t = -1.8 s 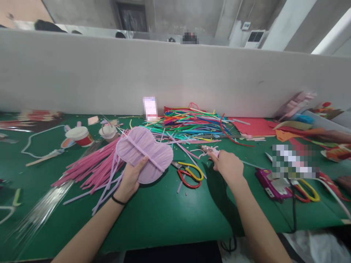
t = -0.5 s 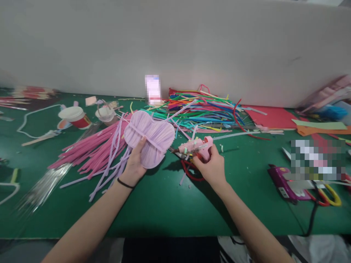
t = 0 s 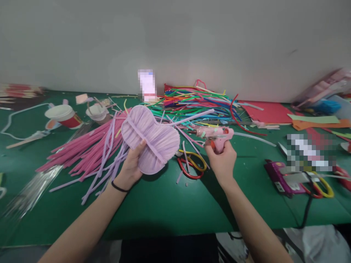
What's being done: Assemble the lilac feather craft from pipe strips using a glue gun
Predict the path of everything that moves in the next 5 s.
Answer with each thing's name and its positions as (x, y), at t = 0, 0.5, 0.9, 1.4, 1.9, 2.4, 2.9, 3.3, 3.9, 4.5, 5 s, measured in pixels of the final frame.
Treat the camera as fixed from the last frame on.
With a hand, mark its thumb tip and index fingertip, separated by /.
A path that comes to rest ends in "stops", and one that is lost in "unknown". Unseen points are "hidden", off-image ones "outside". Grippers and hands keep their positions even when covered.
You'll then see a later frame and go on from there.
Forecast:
pink hot glue gun: (217, 134) (212, 136) (212, 136) (212, 137) (211, 137) (211, 137) (210, 138) (210, 139) (207, 141) (203, 142) (200, 145)
left hand: (148, 140)/(149, 133) (154, 145)/(152, 137) (154, 145)/(153, 137) (153, 144)/(151, 135) (151, 142)/(150, 135) (149, 141)/(149, 133) (148, 140)/(148, 133) (145, 140)/(147, 133) (143, 139)/(146, 131) stops
right hand: (206, 143)/(213, 149) (204, 146)/(213, 152) (204, 147)/(213, 152) (205, 147)/(213, 153) (206, 147)/(215, 154) (206, 149)/(214, 154) (206, 149)/(215, 155) (205, 149)/(213, 155) (204, 151)/(212, 157) (201, 152)/(208, 157) (192, 155)/(201, 157)

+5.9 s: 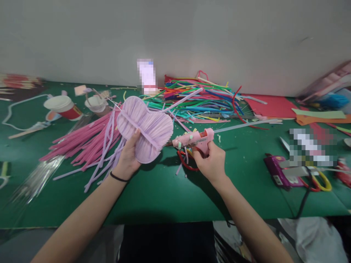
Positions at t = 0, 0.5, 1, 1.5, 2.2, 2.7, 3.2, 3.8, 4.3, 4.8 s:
lilac pipe-cleaner wing craft: (144, 129) (144, 129) (145, 129) (146, 130) (147, 132) (149, 133) (150, 133) (154, 135) (153, 134) (151, 133)
pink hot glue gun: (197, 139) (201, 136) (205, 134) (209, 133) (211, 131) stops
left hand: (141, 129)/(145, 124) (141, 129)/(145, 123) (142, 130)/(145, 124) (143, 130)/(146, 124) (146, 131)/(148, 124) (148, 132)/(149, 126) (149, 134)/(149, 126) (152, 136)/(152, 128) (151, 135)/(151, 129) (149, 134)/(150, 127)
right hand: (195, 148)/(198, 151) (199, 146)/(205, 152) (202, 144)/(207, 149) (205, 143)/(212, 150) (206, 141)/(216, 150) stops

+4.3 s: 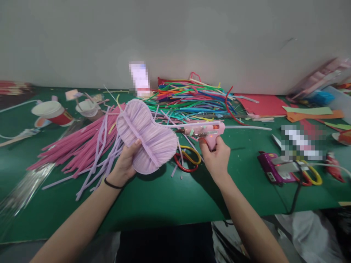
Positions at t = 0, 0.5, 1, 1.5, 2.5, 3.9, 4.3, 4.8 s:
lilac pipe-cleaner wing craft: (146, 137) (144, 136) (132, 132) (126, 131) (162, 110) (164, 114) stops
pink hot glue gun: (207, 131) (207, 131) (193, 130) (190, 129) hidden (192, 146) stops
left hand: (144, 139)/(144, 132) (142, 137)/(143, 131) (131, 132)/(132, 126) (122, 129)/(127, 123) (167, 166)/(172, 174) (92, 70)/(90, 76) (98, 73)/(95, 76) (100, 73)/(97, 78)
right hand: (201, 141)/(211, 149) (201, 142)/(211, 150) (190, 137)/(199, 135) (188, 135)/(200, 135) (196, 99)/(193, 102) (190, 78)/(187, 79) (191, 76)/(190, 78) (188, 77)/(189, 77)

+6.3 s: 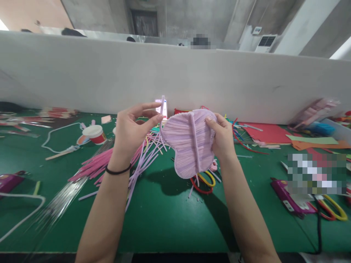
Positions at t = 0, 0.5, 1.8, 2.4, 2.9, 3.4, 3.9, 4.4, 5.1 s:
lilac pipe-cleaner wing craft: (190, 141) (190, 142) (197, 137) (192, 141) (191, 142) stops
left hand: (164, 116)/(161, 104) (160, 111)/(168, 113) (159, 112)/(159, 115) (162, 114)/(161, 115) (166, 117)/(163, 108) (164, 114)/(164, 113) (167, 116)/(166, 111) (170, 116)/(170, 114) (170, 118)/(171, 114)
right hand: (206, 118)/(206, 116) (203, 119)/(204, 117) (214, 114)/(215, 113) (209, 116)/(210, 115) (206, 117)/(207, 116) stops

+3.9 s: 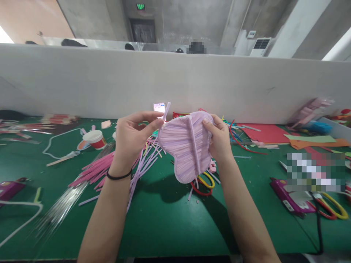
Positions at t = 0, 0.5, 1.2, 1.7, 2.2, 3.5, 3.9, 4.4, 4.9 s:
lilac pipe-cleaner wing craft: (188, 145) (188, 144) (188, 145) (188, 146) (189, 148) (188, 149) (189, 149) (195, 127) (203, 121)
left hand: (164, 120)/(163, 115) (167, 120)/(167, 118) (167, 122)/(168, 118) (167, 124)/(172, 120) (167, 126)/(171, 124) (168, 130)/(171, 128) (166, 124)/(169, 124) (174, 128)/(175, 126) (183, 141)/(183, 143)
right hand: (202, 120)/(202, 118) (202, 119)/(202, 118) (202, 120)/(201, 119) (201, 121)/(200, 120) (199, 122)/(199, 120) (197, 124)/(196, 121) (197, 124)/(196, 122) (219, 113)/(219, 116) (228, 117)/(226, 116)

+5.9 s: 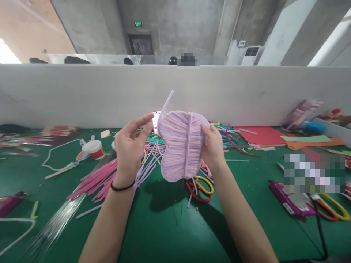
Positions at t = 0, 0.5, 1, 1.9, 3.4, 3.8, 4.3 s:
lilac pipe-cleaner wing craft: (183, 145) (181, 154) (181, 156) (187, 157) (191, 158) stops
left hand: (154, 125)/(153, 114) (153, 126)/(149, 114) (158, 127)/(159, 123) (167, 137)/(163, 126) (165, 143)/(171, 137) stops
right hand: (200, 123)/(201, 124) (193, 127)/(193, 126) (192, 128)/(191, 127) (195, 129)/(193, 128) (193, 131)/(192, 131) stops

